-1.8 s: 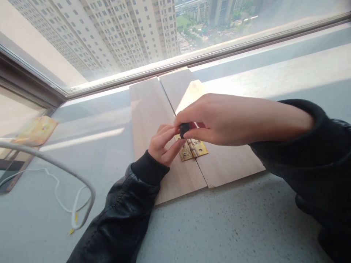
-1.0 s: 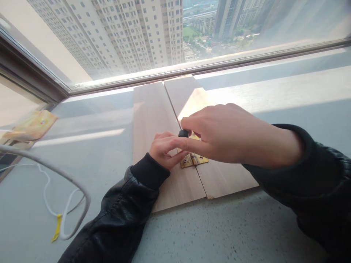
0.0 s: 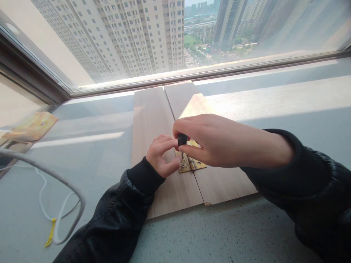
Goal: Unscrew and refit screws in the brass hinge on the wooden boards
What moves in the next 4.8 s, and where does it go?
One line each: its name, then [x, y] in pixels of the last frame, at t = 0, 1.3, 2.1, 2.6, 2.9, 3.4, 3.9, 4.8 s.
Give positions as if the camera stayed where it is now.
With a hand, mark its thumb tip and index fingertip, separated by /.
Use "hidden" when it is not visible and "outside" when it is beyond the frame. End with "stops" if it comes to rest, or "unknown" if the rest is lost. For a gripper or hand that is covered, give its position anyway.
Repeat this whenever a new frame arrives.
black and red screwdriver: [182, 142] [184, 146] [176, 147] [176, 141] [179, 145] [179, 145] [176, 144] [173, 144]
left hand: [180, 156]/[182, 152] [191, 159]/[192, 146] [186, 153]/[185, 147] [189, 153]/[185, 150] [186, 154]/[190, 145] [187, 154]/[189, 141] [187, 152]/[190, 141] [186, 150]/[189, 144]
right hand: [182, 147]/[183, 145] [179, 153]/[193, 154] [175, 153]/[175, 152] [173, 151]/[174, 142] [182, 146]/[171, 147] [180, 148]/[171, 148] [175, 146]/[171, 147] [174, 151]/[163, 151]

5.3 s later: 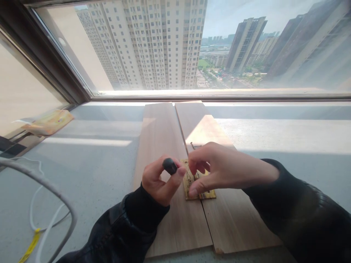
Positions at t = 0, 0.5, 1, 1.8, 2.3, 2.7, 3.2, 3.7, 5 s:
black and red screwdriver: [171, 167] [165, 159] [167, 158] [169, 159] [163, 156] [157, 154] [160, 154] [163, 155] [198, 178]
small metal screw: hidden hidden hidden hidden [184, 179] [181, 174] [194, 161] [205, 149] hidden
left hand: [186, 169]/[182, 170] [175, 159]/[173, 164] [178, 158]/[175, 165] [179, 159]/[175, 167] [173, 155]/[172, 162] [169, 151]/[167, 158] [171, 154]/[168, 162] [173, 153]/[171, 161] [208, 198]/[206, 191]
right hand: [189, 193]/[198, 178] [189, 177]/[197, 186] [188, 181]/[189, 177] [195, 180]/[192, 183] [192, 166]/[199, 171] [184, 176]/[190, 177] [183, 166]/[190, 171] [207, 147]/[216, 152] [188, 181]/[218, 186]

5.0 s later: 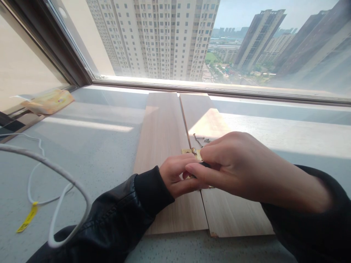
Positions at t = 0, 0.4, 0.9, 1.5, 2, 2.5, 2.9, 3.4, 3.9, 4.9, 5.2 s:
black and red screwdriver: [202, 166] [203, 170] [200, 168] [197, 175] [204, 169] [197, 167] [203, 176] [210, 170] [205, 170] [204, 173] [204, 174]
left hand: [211, 185]/[209, 180] [164, 127]/[160, 151] [149, 128]/[147, 131] [159, 141]/[153, 122] [159, 141]/[154, 125] [158, 140]/[154, 127] [200, 187]/[215, 176] [205, 183]/[212, 175] [202, 184]/[211, 167] [190, 174]/[202, 159] [207, 190]/[212, 183]
right hand: [192, 167]/[222, 175] [200, 158]/[236, 165] [196, 156]/[232, 163] [189, 164]/[224, 177] [205, 168]/[223, 174] [190, 167]/[218, 185] [205, 181]/[226, 190] [199, 172]/[234, 184] [205, 172]/[231, 188] unknown

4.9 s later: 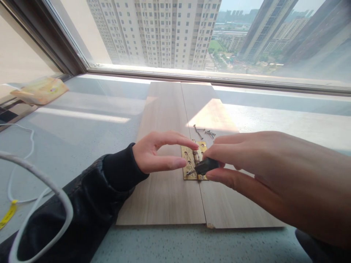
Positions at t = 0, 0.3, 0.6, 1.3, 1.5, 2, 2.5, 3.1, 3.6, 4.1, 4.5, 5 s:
black and red screwdriver: [203, 165] [203, 166] [204, 160] [200, 163] [200, 165] [205, 163] [204, 164] [203, 162] [202, 164] [202, 162] [203, 156] [201, 153]
left hand: [188, 166]/[202, 150] [206, 183]/[212, 175] [208, 182]/[206, 177] [211, 181]/[203, 178] [214, 184]/[207, 173] [207, 181]/[208, 169] [210, 181]/[214, 171] [207, 182]/[211, 177] [210, 180]/[210, 172] [210, 182]/[209, 172] [210, 177]/[202, 168] [211, 174]/[205, 163]

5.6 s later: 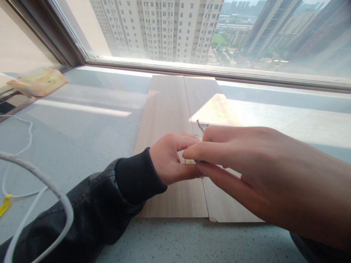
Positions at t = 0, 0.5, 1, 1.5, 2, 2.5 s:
black and red screwdriver: [200, 160] [208, 152] [165, 111] [162, 117] [170, 131] [162, 146]
left hand: [213, 173]/[213, 166] [211, 166]/[211, 158] [186, 114]/[168, 123] [175, 112]/[161, 120] [179, 127]/[168, 133] [176, 142]/[157, 147]
right hand: [203, 169]/[205, 170] [216, 153]/[204, 138] [192, 164]/[214, 169] [196, 163]/[208, 175] [201, 164]/[203, 173] [198, 168]/[197, 178]

